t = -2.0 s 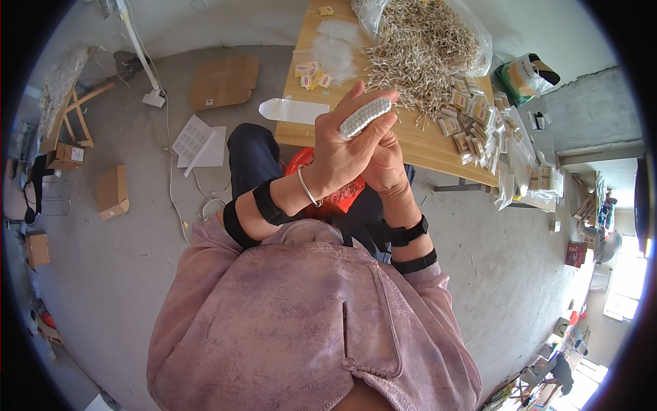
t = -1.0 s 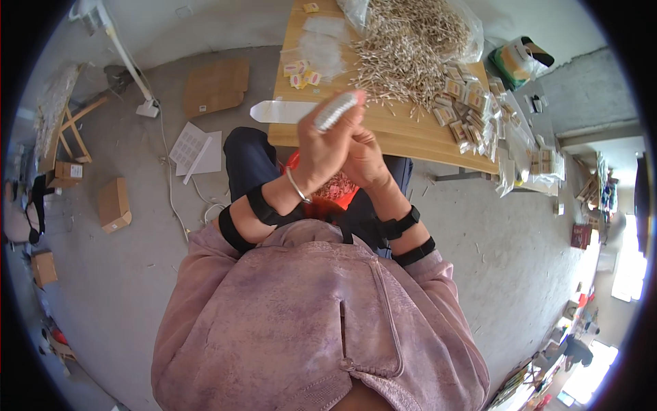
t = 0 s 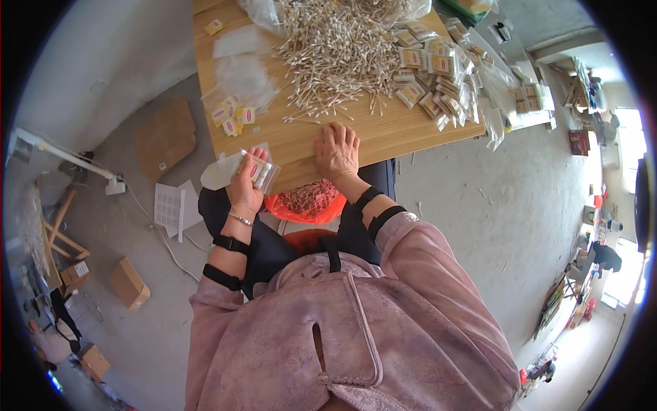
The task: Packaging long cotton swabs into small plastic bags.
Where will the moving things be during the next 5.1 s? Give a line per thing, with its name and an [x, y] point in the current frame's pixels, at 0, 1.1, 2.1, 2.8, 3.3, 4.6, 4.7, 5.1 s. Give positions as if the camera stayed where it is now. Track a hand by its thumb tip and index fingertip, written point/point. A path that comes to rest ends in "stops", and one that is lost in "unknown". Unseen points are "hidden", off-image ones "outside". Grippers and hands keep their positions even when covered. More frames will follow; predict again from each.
small clear bag of cotton swabs: [258, 172] [258, 175] [292, 161] [295, 202] [296, 209] [294, 213] stops
left hand: [248, 154]/[254, 149] [251, 158]/[257, 154] [311, 159]/[312, 144] [318, 199]/[316, 182] [307, 204]/[314, 185] [315, 210]/[315, 188] [316, 212]/[316, 190] [320, 210]/[320, 193]
right hand: [320, 142]/[326, 127] [318, 146]/[325, 128] [318, 142]/[324, 127] [324, 193]/[321, 174] [311, 216]/[295, 224] [298, 227]/[292, 197] [302, 228]/[296, 200] [315, 217]/[307, 203]

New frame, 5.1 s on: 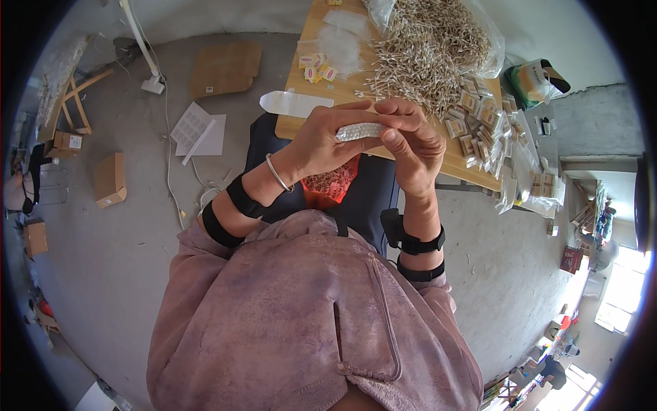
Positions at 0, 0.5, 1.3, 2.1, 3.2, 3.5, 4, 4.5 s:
small clear bag of cotton swabs: [361, 132] [360, 130] [363, 117] [341, 104] [354, 112] [358, 106] [346, 115] [340, 121]
left hand: [381, 140]/[393, 122] [380, 138]/[386, 124] [367, 136]/[374, 118] [357, 93]/[362, 82] [356, 122]/[358, 110] [361, 113]/[360, 93] [345, 121]/[346, 108] [345, 124]/[344, 115]
right hand: [382, 135]/[382, 122] [386, 125]/[388, 119] [350, 145]/[340, 129] [375, 121]/[360, 105] [366, 116]/[371, 97] [363, 120]/[366, 103] [351, 123]/[350, 109] [349, 128]/[349, 116]

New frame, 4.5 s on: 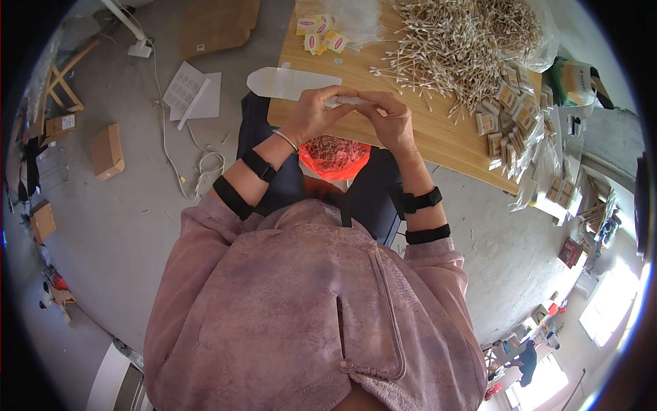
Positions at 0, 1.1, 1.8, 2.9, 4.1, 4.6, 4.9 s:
small clear bag of cotton swabs: [349, 102] [344, 101] [340, 102] [341, 96] [347, 93] [368, 106] [362, 134]
left hand: [354, 107]/[354, 94] [347, 112]/[349, 94] [347, 110]/[347, 102] [342, 98]/[343, 93] [338, 101]/[347, 93] [335, 117]/[348, 76] [360, 163]/[371, 132]
right hand: [359, 109]/[361, 95] [357, 109]/[358, 101] [356, 111]/[355, 101] [358, 101]/[357, 95] [359, 104]/[355, 91] [376, 96]/[369, 97] [349, 124]/[338, 115]

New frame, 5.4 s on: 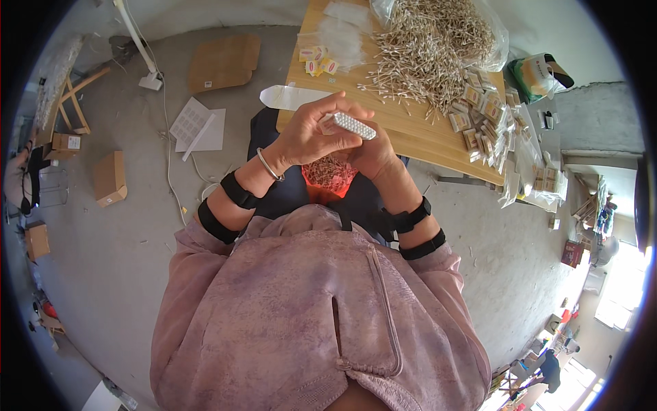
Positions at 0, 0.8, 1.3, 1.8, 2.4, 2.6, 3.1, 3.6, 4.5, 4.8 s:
small clear bag of cotton swabs: [352, 125] [353, 132] [353, 136] [354, 129] [355, 102] [355, 102] [343, 87] [348, 91] [358, 101] [343, 109]
left hand: [357, 143]/[361, 122] [359, 152]/[364, 133] [358, 157]/[362, 136] [359, 150]/[365, 109] [374, 106]/[353, 60] [372, 104]/[355, 60] [358, 88]/[345, 66] [337, 88]/[334, 79] [334, 101]/[324, 93] [344, 112]/[343, 113]
right hand: [356, 112]/[339, 115] [360, 113]/[339, 111] [359, 112]/[338, 112] [359, 114]/[341, 112] [356, 102]/[338, 99] [355, 104]/[337, 99] [368, 99]/[364, 101] [381, 99]/[375, 96] [362, 105]/[359, 106] [349, 115]/[349, 118]

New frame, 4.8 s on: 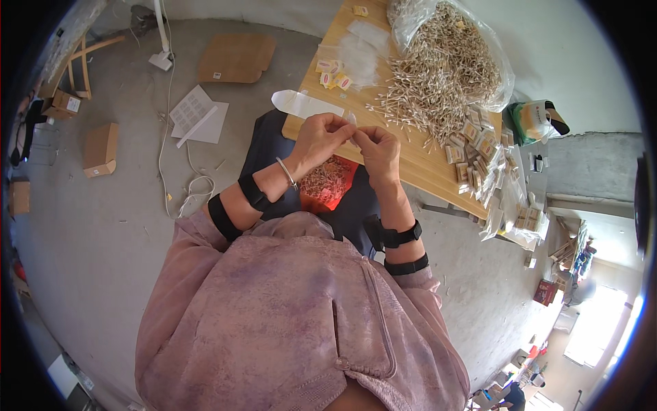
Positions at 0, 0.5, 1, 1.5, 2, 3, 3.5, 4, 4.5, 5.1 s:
small clear bag of cotton swabs: [351, 125] [346, 127] [349, 128] [348, 128] [351, 127] [355, 126] [358, 117] [343, 107] [343, 107] [353, 113]
left hand: [352, 128]/[350, 129] [345, 130]/[345, 134] [347, 129]/[345, 135] [349, 131]/[344, 136] [349, 131]/[346, 138] [356, 130]/[354, 134] [340, 109]/[340, 101] [354, 97]/[355, 84] [354, 95]/[356, 87] [372, 109]/[371, 98]
right hand: [356, 132]/[355, 135] [350, 137]/[350, 137] [354, 134]/[353, 136] [355, 132]/[355, 135] [359, 130]/[361, 134] [366, 127]/[366, 126] [383, 122]/[377, 119] [369, 122]/[361, 115] [369, 122]/[360, 113] [381, 125]/[366, 111]

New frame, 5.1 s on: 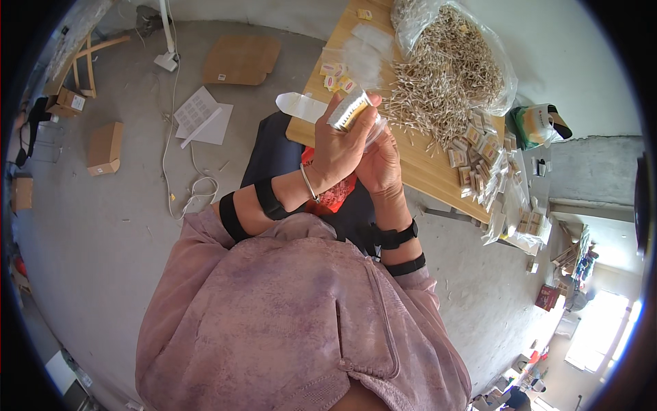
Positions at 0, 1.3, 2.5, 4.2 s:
small clear bag of cotton swabs: [355, 115] [349, 113] [391, 125] [368, 148]
left hand: [374, 111]/[373, 100] [370, 112]/[373, 98] [404, 177]/[406, 87] [376, 147]/[382, 145]
right hand: [383, 128]/[368, 113] [380, 127]/[364, 114] [379, 131]/[360, 120] [387, 132]/[354, 135]

